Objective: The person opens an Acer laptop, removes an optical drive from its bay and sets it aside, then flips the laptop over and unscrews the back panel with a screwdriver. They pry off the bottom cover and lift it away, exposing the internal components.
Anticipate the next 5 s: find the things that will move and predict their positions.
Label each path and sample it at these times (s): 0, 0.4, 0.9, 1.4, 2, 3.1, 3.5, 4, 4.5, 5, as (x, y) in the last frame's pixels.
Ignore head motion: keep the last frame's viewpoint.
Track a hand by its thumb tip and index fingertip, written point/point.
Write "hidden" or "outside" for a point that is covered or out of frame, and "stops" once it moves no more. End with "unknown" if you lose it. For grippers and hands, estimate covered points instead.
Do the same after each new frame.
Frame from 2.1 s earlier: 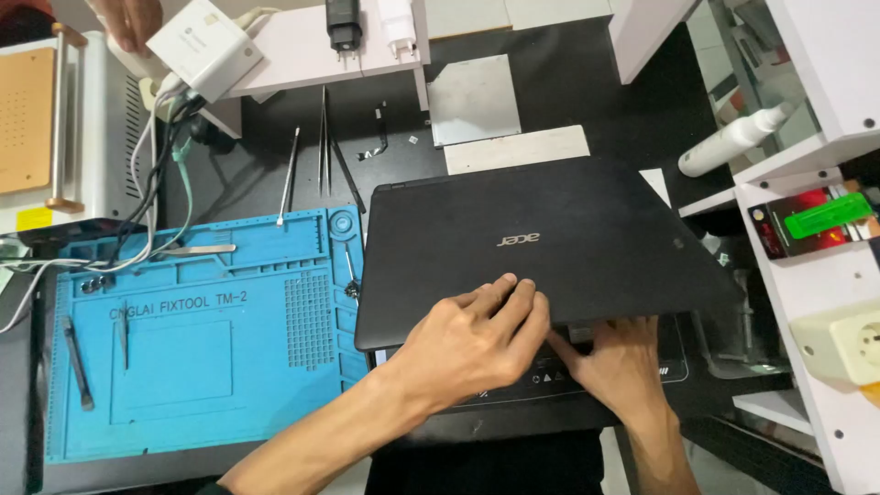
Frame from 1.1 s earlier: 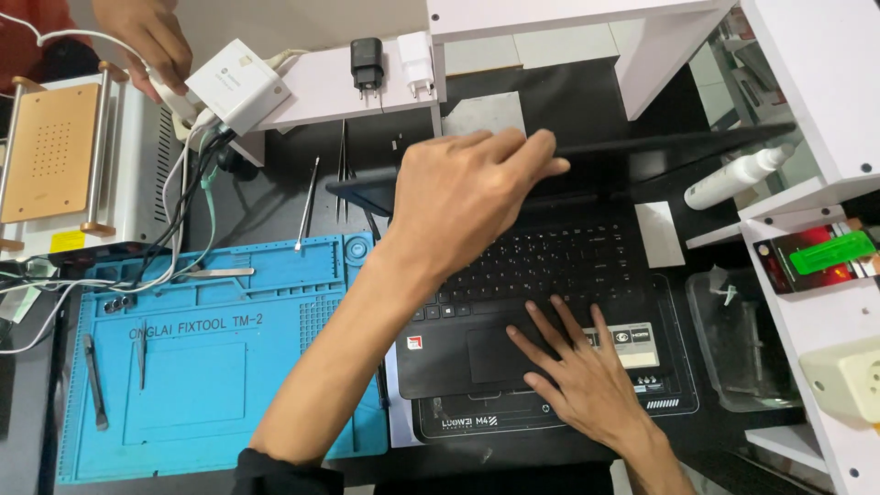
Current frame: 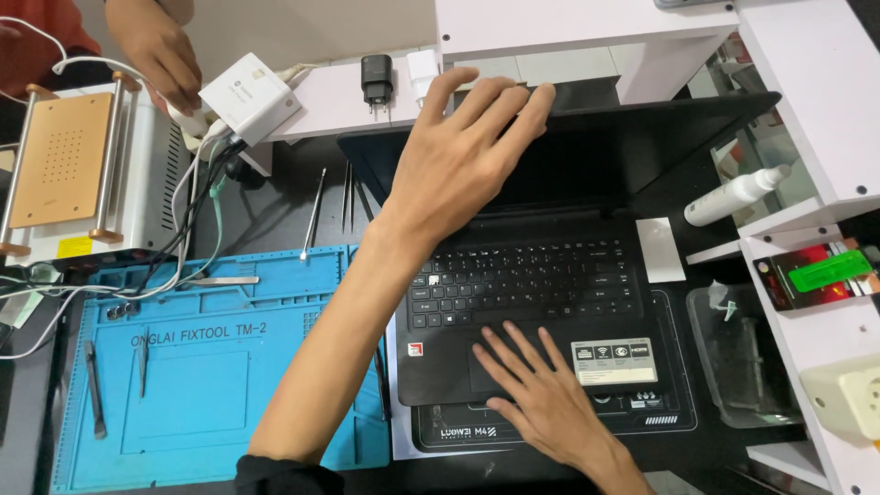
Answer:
black Acer laptop: (525, 261) (515, 261) (515, 261) (512, 263) (526, 264) (537, 305) (529, 316) (518, 314) (509, 316) (509, 316)
silver optical drive with yellow label: (472, 126) (472, 126) (472, 126) (472, 126) (472, 126) (472, 126) (472, 126) (472, 126) (472, 126) (475, 147)
left hand: (527, 126)/(543, 85) (381, 166)/(417, 111) (351, 199)/(343, 136) (368, 199)/(347, 134) (376, 205)/(351, 134) (378, 383)/(380, 378) (404, 419)/(404, 409) (413, 417)/(414, 393) (432, 374)/(431, 353) (430, 368)/(429, 348)
right hand: (488, 403)/(478, 348) (524, 355)/(525, 304) (558, 322)/(574, 274) (530, 302)/(558, 249) (411, 310)/(409, 257) (763, 324)/(699, 303) (683, 350)/(676, 338) (657, 353)/(667, 347) (516, 197)/(553, 168) (481, 168)/(543, 113)

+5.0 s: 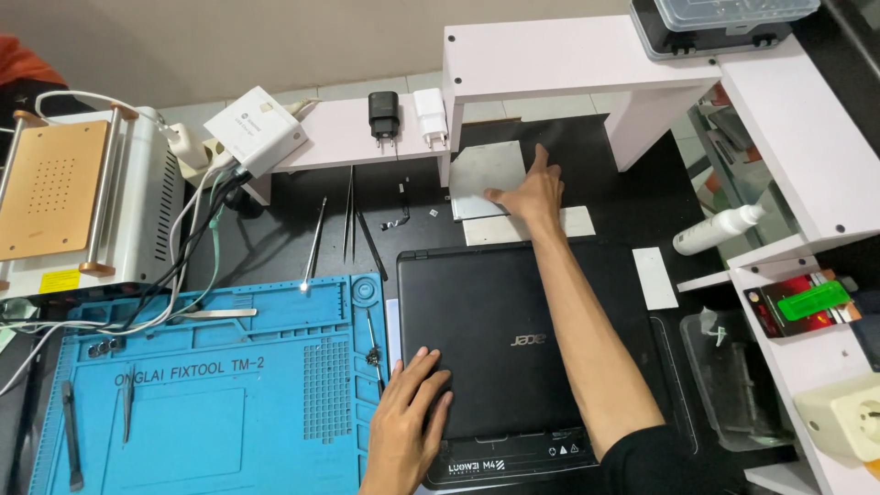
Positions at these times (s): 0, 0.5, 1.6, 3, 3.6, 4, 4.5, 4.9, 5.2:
silver optical drive with yellow label: (488, 180) (532, 182) (401, 331) (478, 318) (433, 343) (319, 336) (345, 321) (362, 324) (362, 324)
black-handled screwdriver with magnet: (378, 374) (378, 374) (378, 374) (298, 381) (295, 439) stops
left hand: (445, 397)/(444, 376) (422, 353)/(400, 321) (345, 341)/(363, 317) (307, 382)/(299, 389) (403, 338)/(371, 298) (284, 342)/(249, 317) (314, 322)/(287, 291) (327, 321)/(308, 289) (327, 323)/(307, 291)
right hand: (486, 197)/(543, 145) (560, 179)/(575, 173) (397, 408)/(395, 375) (513, 331)/(509, 308) (465, 361)/(459, 333) (562, 334)/(565, 300) (574, 330)/(583, 293) stops

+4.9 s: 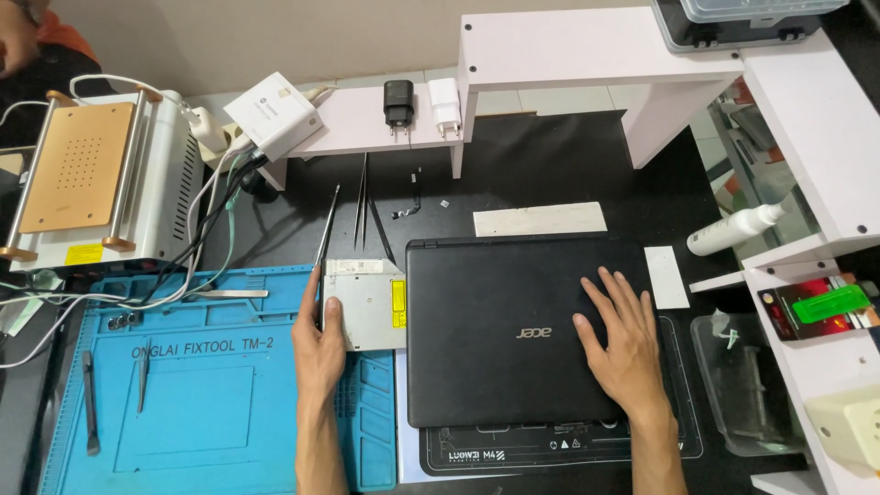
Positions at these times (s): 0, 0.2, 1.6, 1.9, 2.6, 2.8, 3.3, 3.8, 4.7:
silver optical drive with yellow label: (369, 304) (369, 304) (377, 301) (377, 303) (373, 301) (361, 300) (447, 329) (486, 346) (487, 356)
left hand: (335, 299)/(318, 267) (335, 301)/(317, 270) (352, 299)/(328, 285) (343, 303)/(329, 284) (331, 299)/(326, 278) (316, 297)/(310, 274) (392, 323)/(388, 289) (420, 314)/(436, 292) (449, 277)/(481, 297)
right hand: (577, 318)/(588, 284) (577, 318)/(588, 283) (577, 316)/(588, 282) (577, 316)/(587, 281) (577, 315)/(588, 281) (577, 316)/(587, 280) (502, 370)/(499, 325) (518, 352)/(512, 334) (517, 349)/(500, 332)

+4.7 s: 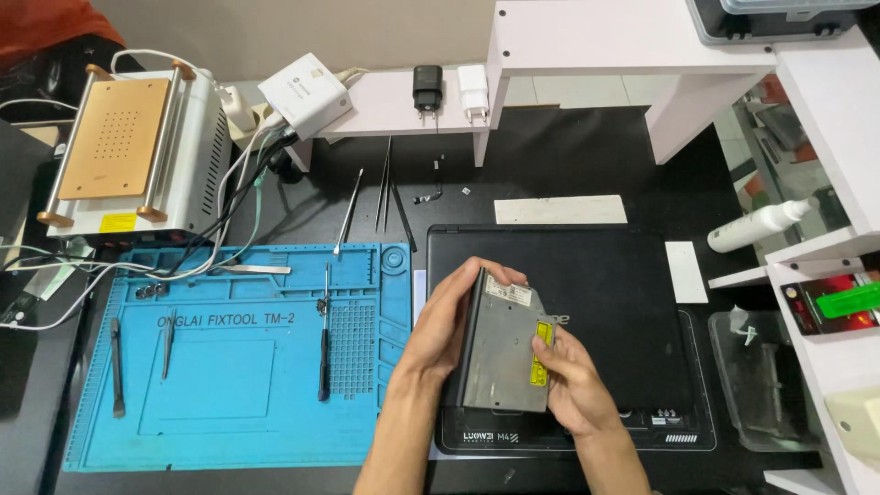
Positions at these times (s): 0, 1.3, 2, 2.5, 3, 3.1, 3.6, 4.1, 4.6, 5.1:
silver optical drive with yellow label: (506, 344) (521, 303) (519, 294) (481, 333) (372, 310) (343, 298) (377, 285) (388, 290) (389, 289) (390, 283)
left hand: (473, 261)/(504, 283) (471, 306)/(501, 283) (455, 301)/(466, 276) (446, 338)/(428, 300) (330, 319)/(312, 292) (302, 306)/(283, 282) (338, 282)/(327, 259) (347, 286)/(339, 260) (356, 289)/(339, 265) (356, 287)/(339, 258)
right hand: (535, 339)/(518, 323) (553, 311)/(533, 302) (553, 307)/(541, 292) (508, 331)/(500, 318) (494, 318)/(489, 297) (515, 305)/(510, 291) (529, 308)/(522, 301) stops

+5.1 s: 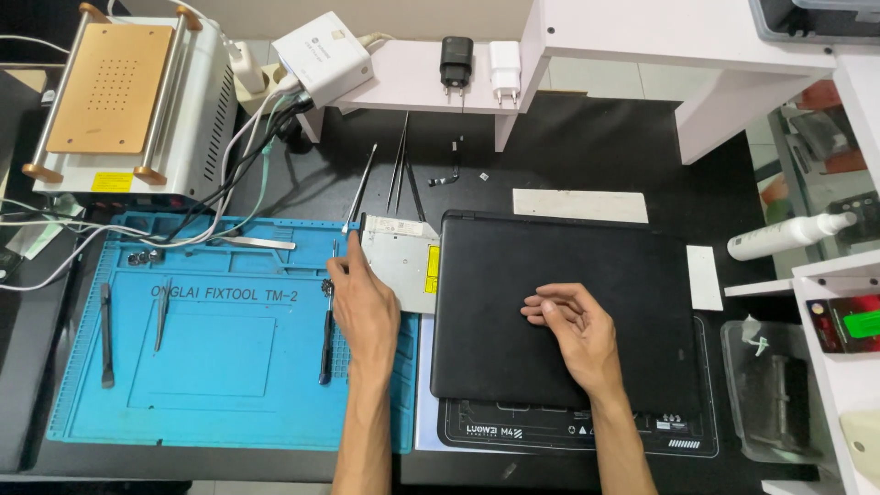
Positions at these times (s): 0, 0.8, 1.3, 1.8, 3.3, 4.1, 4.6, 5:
silver optical drive with yellow label: (403, 265) (403, 266) (406, 273) (402, 268) (370, 247) (489, 372) (496, 344) (356, 266)
left hand: (367, 267)/(351, 235) (361, 266)/(356, 240) (365, 268)/(363, 242) (361, 263)/(357, 238) (325, 257)/(313, 229) (418, 322)/(429, 277) (446, 322)/(443, 281) (319, 269)/(296, 240)
right hand: (543, 302)/(537, 291) (543, 300)/(537, 289) (543, 300)/(539, 289) (545, 299)/(540, 288) (544, 293)/(538, 283) (527, 400)/(530, 370) (534, 358)/(524, 345) (598, 316)/(600, 297)

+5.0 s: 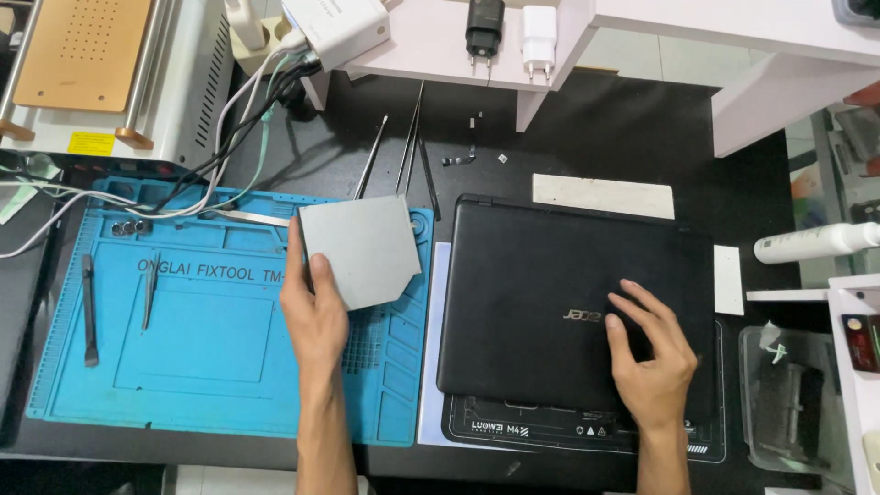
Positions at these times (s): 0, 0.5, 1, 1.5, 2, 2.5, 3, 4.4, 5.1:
silver optical drive with yellow label: (357, 252) (397, 259) (399, 270) (407, 273) (416, 266) (430, 268) hidden hidden hidden
left hand: (316, 254)/(291, 219) (356, 252)/(344, 216) (357, 260)/(347, 227) (369, 264)/(355, 242) (383, 260)/(363, 236) (408, 267)/(390, 243) (430, 268)/(414, 240) (424, 272)/(428, 250) (433, 289)/(416, 260)
right hand: (613, 319)/(617, 299) (613, 318)/(616, 304) (614, 319)/(616, 305) (613, 318)/(614, 304) (609, 317)/(611, 303) (609, 318)/(611, 302) (607, 318)/(606, 302) (679, 330)/(736, 281) (677, 328)/(732, 280)

